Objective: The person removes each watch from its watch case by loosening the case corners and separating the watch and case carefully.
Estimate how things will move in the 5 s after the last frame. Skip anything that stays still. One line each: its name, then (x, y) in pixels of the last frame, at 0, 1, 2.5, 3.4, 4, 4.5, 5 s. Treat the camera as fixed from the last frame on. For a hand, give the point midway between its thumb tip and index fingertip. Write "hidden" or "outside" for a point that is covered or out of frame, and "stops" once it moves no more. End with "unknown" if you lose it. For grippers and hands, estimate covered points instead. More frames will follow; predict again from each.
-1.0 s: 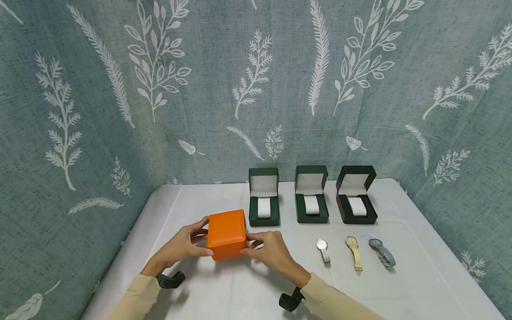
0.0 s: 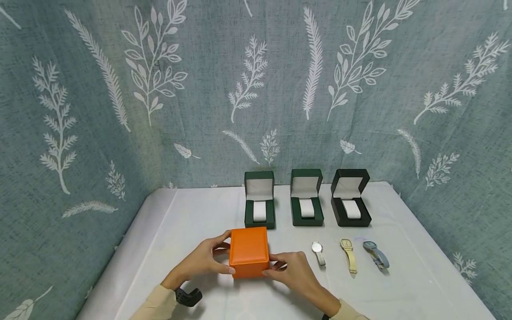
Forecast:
left hand: (227, 246) (234, 252) (235, 257) (236, 258) (237, 262) (236, 265) (234, 258)
right hand: (258, 263) (264, 272) (258, 255) (258, 249) (259, 239) (258, 234) (261, 226)

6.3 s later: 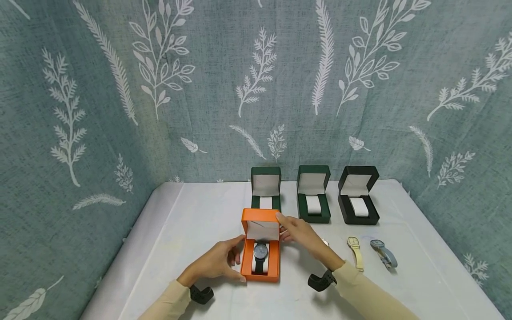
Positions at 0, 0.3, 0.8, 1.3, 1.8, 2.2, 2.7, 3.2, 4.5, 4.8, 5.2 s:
left hand: (240, 254) (240, 254) (241, 254) (241, 254) (239, 254) (237, 249) (248, 254) stops
right hand: (271, 218) (275, 228) (269, 247) (266, 254) stops

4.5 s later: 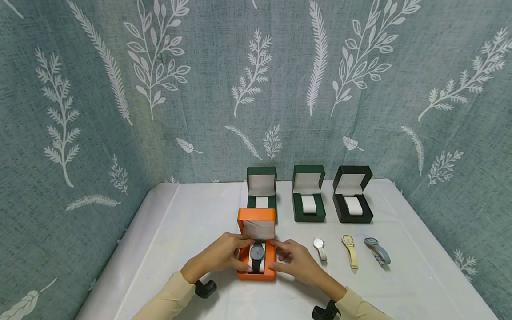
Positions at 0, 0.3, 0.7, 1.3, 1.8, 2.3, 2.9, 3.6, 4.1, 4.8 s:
white watch cushion: (257, 259) (257, 259) (256, 258) (257, 257) (257, 256) (257, 255) (257, 255) (257, 247) (257, 249) (262, 252)

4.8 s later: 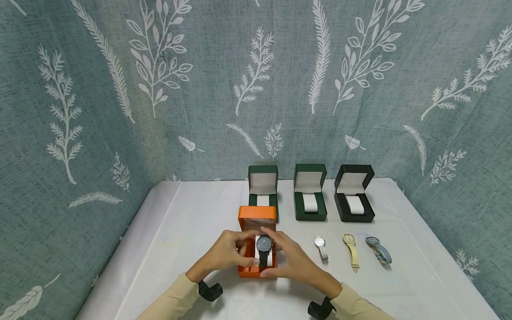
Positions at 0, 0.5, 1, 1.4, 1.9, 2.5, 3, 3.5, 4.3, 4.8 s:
black wristwatch: (264, 247) (265, 246) (265, 246) (266, 246) (267, 246) (270, 245) (279, 248) (286, 249) (291, 249) (292, 247)
left hand: (254, 246) (253, 246) (254, 247) (255, 246) (255, 246) (253, 246) (246, 244) stops
right hand: (255, 249) (255, 248) (253, 247) (253, 246) (255, 247) (257, 246) (267, 248) (274, 249) (279, 248) (281, 246)

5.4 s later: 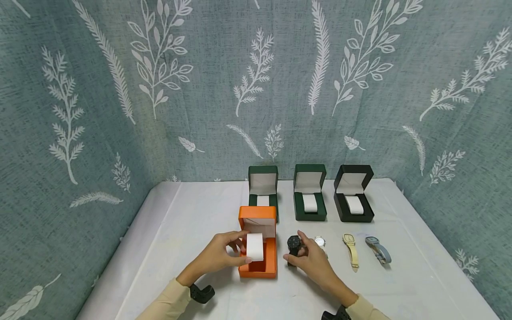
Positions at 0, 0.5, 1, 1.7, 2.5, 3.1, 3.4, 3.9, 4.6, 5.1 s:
right hand: (284, 241) (283, 241) (282, 241) (283, 243) (276, 245) (265, 250) stops

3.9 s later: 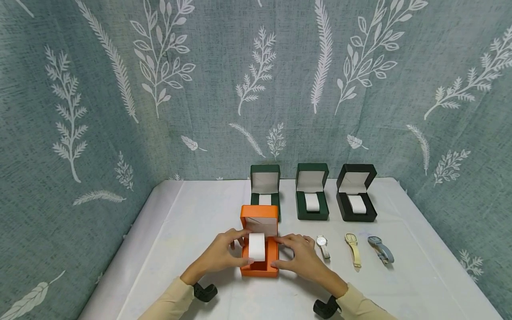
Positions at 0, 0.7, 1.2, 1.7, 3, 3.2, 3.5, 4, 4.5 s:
orange watch box: (260, 243) (260, 243) (260, 243) (259, 243) (260, 243) (260, 243) (256, 235) (244, 223) (228, 211)
white watch cushion: (257, 246) (261, 248) (259, 250) (259, 253) (260, 253) (260, 253) (256, 245) (246, 233) (229, 222)
left hand: (247, 245) (252, 246) (252, 248) (251, 249) (240, 250) (240, 249) (236, 243) (226, 232) (210, 221)
right hand: (265, 250) (265, 250) (265, 250) (265, 249) (268, 255) (267, 254) (263, 246) (252, 235) (236, 224)

